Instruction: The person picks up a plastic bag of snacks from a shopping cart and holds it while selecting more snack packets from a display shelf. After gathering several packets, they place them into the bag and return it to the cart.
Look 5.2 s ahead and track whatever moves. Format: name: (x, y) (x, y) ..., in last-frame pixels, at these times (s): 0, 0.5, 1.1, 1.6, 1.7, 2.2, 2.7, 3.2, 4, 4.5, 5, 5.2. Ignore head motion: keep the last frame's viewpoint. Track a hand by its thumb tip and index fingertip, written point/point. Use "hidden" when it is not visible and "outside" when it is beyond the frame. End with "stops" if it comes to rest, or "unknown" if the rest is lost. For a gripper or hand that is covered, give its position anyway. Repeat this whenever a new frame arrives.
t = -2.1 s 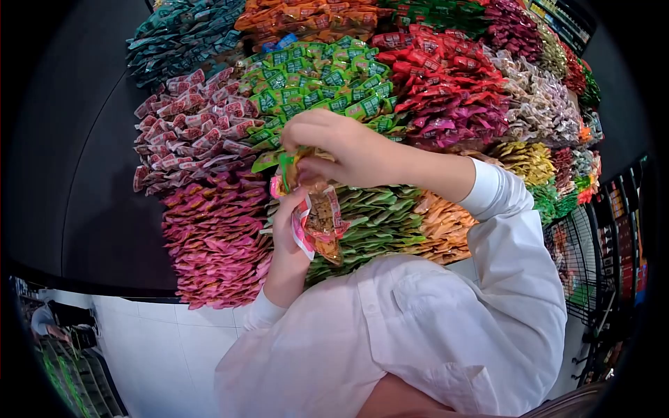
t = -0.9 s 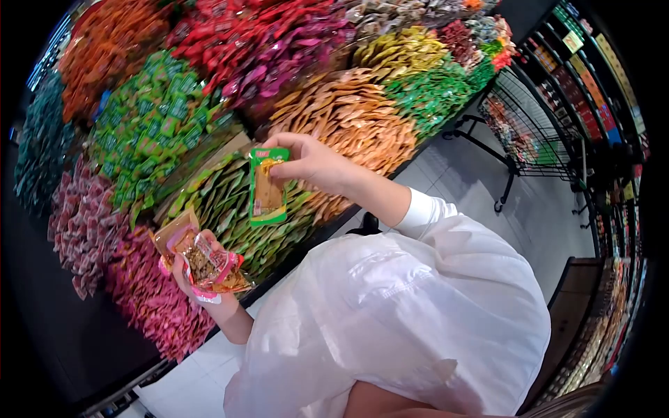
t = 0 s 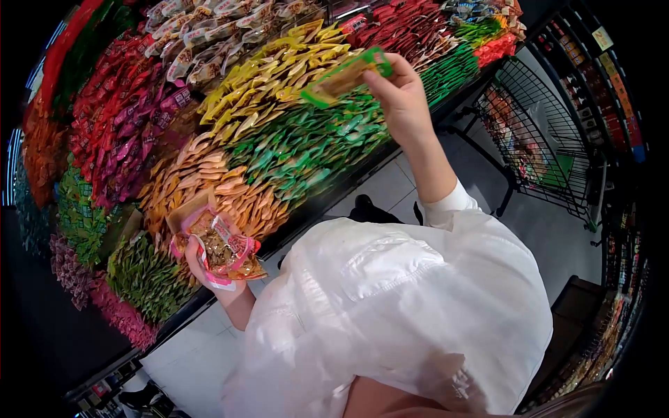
bunch of pink and white snack packets: (216, 249) (239, 247) (229, 275) (229, 265) (228, 264) (240, 253) (252, 231) (260, 223) (274, 209) (276, 206) (279, 192) (275, 199)
green-edged tofu snack packet: (346, 77) (363, 92) (409, 74) (431, 73) (444, 70) (433, 83) (425, 84) (388, 102) (388, 102) (379, 102) (367, 109) (364, 112)
orange-edged tofu snack packet: (190, 210) (212, 207) (202, 241) (200, 231) (198, 230) (209, 219) (226, 191) (234, 186) (247, 172) (251, 167) (255, 152) (251, 161)
clear snack packet with red and white label: (222, 245) (244, 241) (233, 270) (231, 261) (231, 259) (243, 247) (254, 226) (264, 219) (280, 205) (285, 200) (289, 187) (285, 195)
red-edged snack packet: (246, 268) (266, 271) (259, 291) (261, 281) (259, 281) (271, 269) (281, 250) (291, 243) (305, 230) (305, 225) (306, 213) (303, 221)
left hand: (185, 238)/(203, 208) (210, 235)/(226, 209) (203, 266)/(216, 238) (199, 257)/(215, 229) (198, 257)/(214, 225) (209, 246)/(227, 216) (223, 220)/(241, 193) (234, 211)/(250, 186) (248, 197)/(260, 174) (251, 191)/(264, 169) (254, 177)/(263, 156) (250, 185)/(260, 165)
right hand: (367, 75)/(370, 57) (372, 92)/(372, 83) (431, 80)/(435, 66) (451, 82)/(455, 74) (465, 80)/(471, 74) (444, 92)/(452, 86) (437, 92)/(440, 84) (409, 108)/(399, 100) (408, 105)/(400, 98) (398, 101)/(392, 93) (384, 107)/(372, 103) (384, 108)/(369, 107)

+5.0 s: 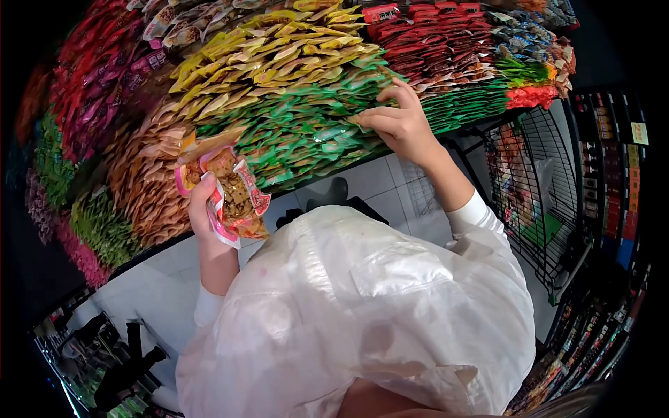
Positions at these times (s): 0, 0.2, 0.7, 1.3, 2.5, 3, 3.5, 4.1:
bunch of pink and white snack packets: (228, 195) (224, 199) (215, 208) (188, 229) (201, 242) (160, 255) (118, 266) (110, 258)
orange-edged tofu snack packet: (212, 144) (207, 152) (196, 162) (160, 181) (175, 206) (158, 183) (116, 168) (114, 163)
clear snack packet with red and white label: (239, 191) (235, 197) (226, 203) (195, 222) (209, 233) (168, 256) (124, 268) (115, 261)
red-edged snack packet: (251, 225) (247, 229) (240, 237) (216, 258) (228, 258) (182, 277) hidden hidden
left hand: (203, 176)/(223, 148) (199, 181)/(218, 155) (198, 193)/(212, 164) (161, 210)/(180, 178) (155, 219)/(169, 181) (146, 250)/(139, 216) (109, 262)/(103, 242) (102, 253)/(102, 232)
right hand: (377, 123)/(364, 116) (377, 124)/(360, 118) (350, 161)/(353, 121) (291, 160)/(302, 175) (188, 216)/(135, 197) (166, 187)/(144, 162) (119, 167)/(116, 156) (119, 162)/(110, 157)

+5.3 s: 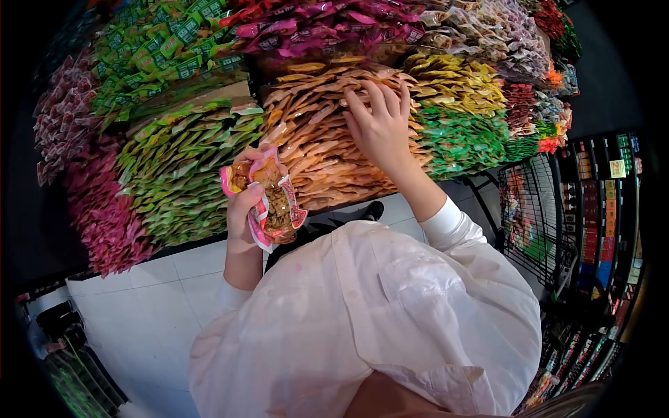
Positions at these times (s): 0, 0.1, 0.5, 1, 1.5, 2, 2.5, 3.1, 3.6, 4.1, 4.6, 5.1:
bunch of pink and white snack packets: (268, 201) (265, 200) (281, 194) (270, 190) (252, 202) (224, 162) (134, 158) (51, 196) (52, 194) (53, 171) (60, 158) (58, 178)
clear snack packet with red and white label: (281, 206) (277, 205) (295, 198) (279, 188) (265, 210) (256, 185) (206, 130) (37, 172) (38, 138) hidden (62, 80) (63, 93)
left hand: (257, 185)/(255, 152) (253, 185)/(252, 152) (274, 178)/(278, 145) (246, 164)/(254, 136) (220, 174)/(232, 158) (196, 141)/(201, 126) (107, 151)/(95, 143) (57, 186)/(41, 181) (47, 176)/(41, 170) (57, 167)/(48, 154) (66, 161)/(57, 145) (58, 161)/(52, 154)
right hand: (353, 112)/(353, 92) (352, 122)/(357, 99) (355, 125)/(363, 102) (323, 155)/(327, 117) (273, 226)/(252, 200) (269, 203)/(251, 181) (209, 142)/(187, 83) (32, 168)/(40, 143) (36, 130)/(37, 117) unknown

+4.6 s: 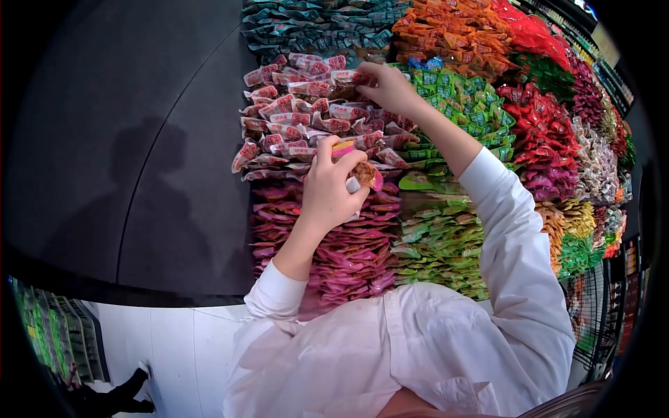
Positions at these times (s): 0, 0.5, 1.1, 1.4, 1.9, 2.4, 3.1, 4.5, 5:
bunch of pink and white snack packets: (358, 176) (343, 196) (297, 192) (337, 217) (483, 259) (556, 256) (569, 236) (558, 223) (562, 227)
clear snack packet with red and white label: (349, 82) (337, 96) hidden hidden hidden hidden hidden hidden hidden
red-edged snack packet: hidden hidden (331, 214) (379, 232) (513, 229) (570, 233) (557, 132) (555, 125) (547, 125)
pink tofu snack packet: hidden hidden (300, 183) (344, 209) (488, 257) (534, 247) (570, 236) (560, 225) (564, 228)
left hand: (365, 185)/(364, 158) (353, 176)/(350, 162) (273, 159)/(271, 145) (305, 192)/(303, 174) (493, 243)/(486, 218) (563, 242)/(559, 224) (574, 225)/(568, 210) (562, 212)/(557, 197) (567, 215)/(562, 201)
right hand: (357, 87)/(355, 71) (352, 94)/(347, 93) (378, 145)/(365, 127) (384, 223)/(373, 217) (518, 233)/(520, 218) (572, 237)/(571, 228) (560, 133)/(558, 122) (558, 125)/(560, 128) (552, 125)/(552, 129)

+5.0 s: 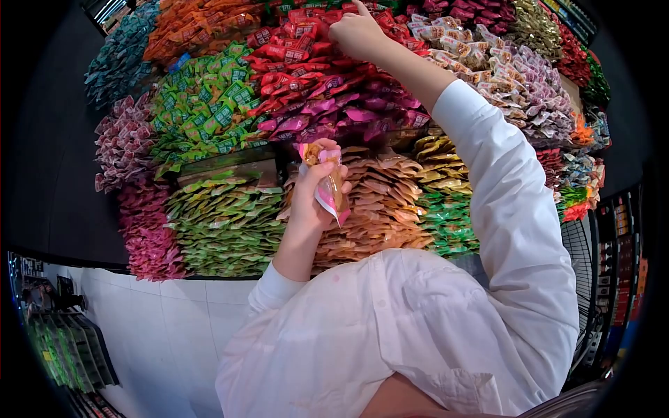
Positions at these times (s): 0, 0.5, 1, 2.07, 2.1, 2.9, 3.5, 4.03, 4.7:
bunch of pink and white snack packets: (327, 185) (314, 190) (316, 188) (358, 236) (360, 237) (271, 272) (136, 265) (120, 262) (126, 254)
pink tofu snack packet: (336, 186) (326, 186) (329, 183) (380, 210) (381, 211) (282, 247) (131, 231) (105, 191) (114, 191)
left hand: (329, 165)/(329, 144) (298, 156)/(313, 137) (293, 163)/(307, 152) (365, 210)/(362, 186) (369, 213)/(366, 188) (282, 259)/(277, 246) (139, 258)/(133, 246) (120, 254)/(117, 242) (128, 248)/(124, 235)
right hand: (346, 39)/(350, 44) (337, 73)/(318, 62) (359, 217)/(344, 197) (375, 216)/(369, 196) (376, 216)/(371, 196) (286, 250)/(278, 235) (137, 229)/(134, 221) (111, 189)/(106, 181) (120, 186)/(116, 179)

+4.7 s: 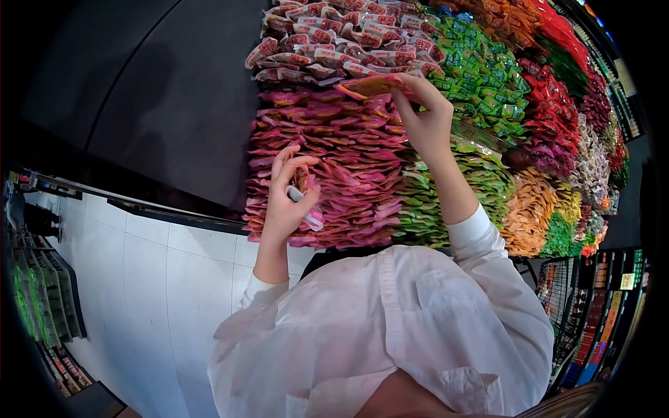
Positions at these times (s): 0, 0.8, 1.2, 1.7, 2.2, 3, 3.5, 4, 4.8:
bunch of pink and white snack packets: (305, 199) (293, 211) (287, 209) (284, 220) (347, 225) (323, 144) (322, 151) (295, 181) (329, 220)
pink tofu snack packet: (370, 87) (282, 96) (273, 103) hidden hidden hidden hidden hidden hidden
pink snack packet with yellow label: hidden hidden hidden (287, 190) (336, 187) (352, 103) (346, 103) (337, 104) hidden
pink snack packet with yellow label: hidden hidden hidden (257, 182) (324, 195) (314, 121) (314, 125) (312, 147) (362, 197)
left hand: (317, 189)/(314, 164) (304, 201)/(300, 177) (302, 203)/(291, 173) (272, 197)/(280, 155) (354, 203)/(337, 165) (326, 150)/(329, 114) (326, 154)/(326, 121) (290, 133)/(313, 102) (341, 182)/(374, 175)
right hand: (396, 89)/(396, 75) (296, 98)/(289, 90) (286, 112)/(284, 99) (297, 128)/(288, 109) (348, 184)/(343, 170) (374, 109)/(361, 96) (359, 117)/(351, 102) (344, 129)/(353, 112) (365, 207)/(347, 175)

